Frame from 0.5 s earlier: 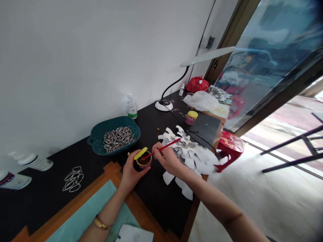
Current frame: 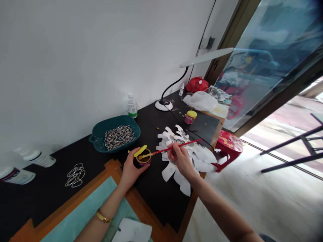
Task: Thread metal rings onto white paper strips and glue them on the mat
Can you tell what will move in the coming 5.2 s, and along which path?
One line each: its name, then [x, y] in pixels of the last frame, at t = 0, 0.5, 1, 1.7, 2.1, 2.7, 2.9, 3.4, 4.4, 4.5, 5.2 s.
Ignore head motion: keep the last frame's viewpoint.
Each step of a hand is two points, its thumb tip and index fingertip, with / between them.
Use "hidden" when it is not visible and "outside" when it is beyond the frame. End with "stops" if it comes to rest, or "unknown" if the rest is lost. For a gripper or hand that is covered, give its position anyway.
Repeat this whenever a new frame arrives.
red-handled glue brush: [168, 149] [169, 158] [180, 141] [151, 188] outside outside outside outside outside outside outside
notched white paper strip: [126, 231] [126, 231] [126, 231] [126, 231] outside outside outside outside stops
left hand: [148, 163]/[140, 149] [148, 163]/[140, 148] [149, 165]/[139, 147] outside outside outside outside outside outside outside outside
right hand: [173, 143]/[168, 148] [176, 151]/[173, 155] [187, 138]/[186, 140] [163, 178]/[165, 181] [137, 235]/outside outside outside outside outside outside outside

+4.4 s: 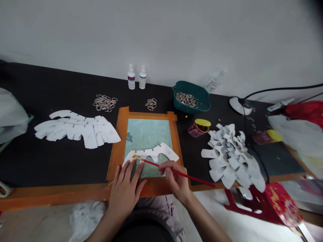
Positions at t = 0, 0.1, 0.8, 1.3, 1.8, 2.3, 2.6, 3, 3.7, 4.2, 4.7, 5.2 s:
red-handled glue brush: [174, 171] [173, 170] [172, 168] [166, 189] [164, 192] [161, 194] [171, 191] [173, 180] [173, 179] [184, 179] [180, 176] [182, 171]
right hand: [165, 168]/[158, 170] [165, 167]/[158, 169] [164, 165]/[158, 168] [159, 184]/[149, 180] [161, 186]/[152, 182] [154, 186]/[146, 182] [163, 182]/[156, 179] [162, 174]/[157, 173] [164, 172]/[159, 172] [173, 174]/[169, 174] [169, 170]/[164, 171] [172, 165]/[167, 166]

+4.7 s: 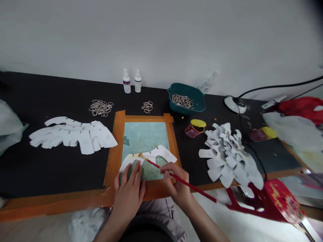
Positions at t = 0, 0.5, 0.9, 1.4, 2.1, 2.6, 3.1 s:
red-handled glue brush: [177, 177] [179, 172] [186, 181] [183, 180] [188, 180] [184, 184] [184, 183]
right hand: [166, 172]/[161, 173] [169, 168]/[164, 168] [172, 174]/[167, 174] [172, 173]/[167, 175] [174, 173]/[170, 174] [172, 177]/[167, 177] [173, 176]/[168, 175]

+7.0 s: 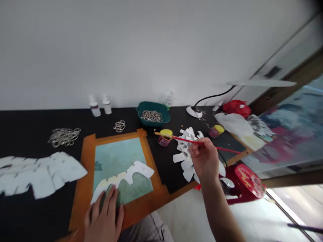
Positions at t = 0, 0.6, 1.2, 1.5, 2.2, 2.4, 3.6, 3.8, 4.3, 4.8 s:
red-handled glue brush: [197, 143] [157, 176] [154, 182] [163, 180] [167, 182] [166, 188] [161, 205] [162, 195] [163, 192] [165, 198]
right hand: [203, 142]/[199, 144] [153, 174]/[149, 179] [147, 181]/[143, 186] [157, 178]/[153, 183] [157, 180]/[153, 183] [157, 185]/[152, 186] [156, 201]/[147, 202] [158, 192]/[151, 194] [157, 191]/[150, 191] [159, 194]/[151, 195]

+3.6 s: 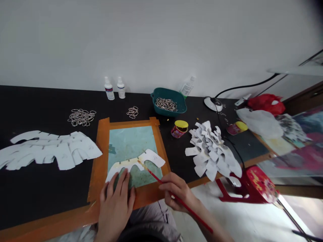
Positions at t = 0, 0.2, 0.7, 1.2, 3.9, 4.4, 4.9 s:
red-handled glue brush: [173, 194] [175, 185] [175, 183] [177, 189] [221, 142] [246, 135] [183, 174]
right hand: [167, 190]/[159, 189] [169, 182]/[163, 182] [169, 180]/[163, 180] [170, 184]/[164, 183] [224, 137]/[217, 141] [265, 135]/[254, 137] [178, 170]/[171, 172]

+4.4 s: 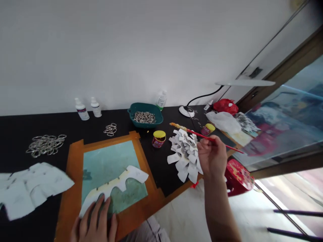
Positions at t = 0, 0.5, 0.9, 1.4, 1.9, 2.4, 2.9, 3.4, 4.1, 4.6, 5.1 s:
red-handled glue brush: [206, 138] [164, 184] [165, 182] [157, 184] [164, 187] [159, 190] [161, 180] [168, 181] [163, 176] [165, 177] [161, 179]
left hand: [112, 215]/[109, 194] [113, 216]/[110, 197] [113, 216]/[110, 197] [112, 217]/[111, 198] [132, 200]/[130, 186] [136, 194]/[132, 180] [137, 192]/[133, 178] [136, 191]/[133, 177] [136, 192]/[133, 177] [136, 192]/[133, 177] [138, 205]/[133, 188]
right hand: [217, 136]/[212, 139] [159, 181]/[153, 185] [157, 180]/[152, 183] [151, 184]/[146, 188] [157, 186]/[151, 186] [155, 187]/[147, 187] [155, 179]/[151, 180] [160, 179]/[155, 182] [158, 173]/[154, 178] [160, 173]/[155, 179] [157, 176]/[152, 182]

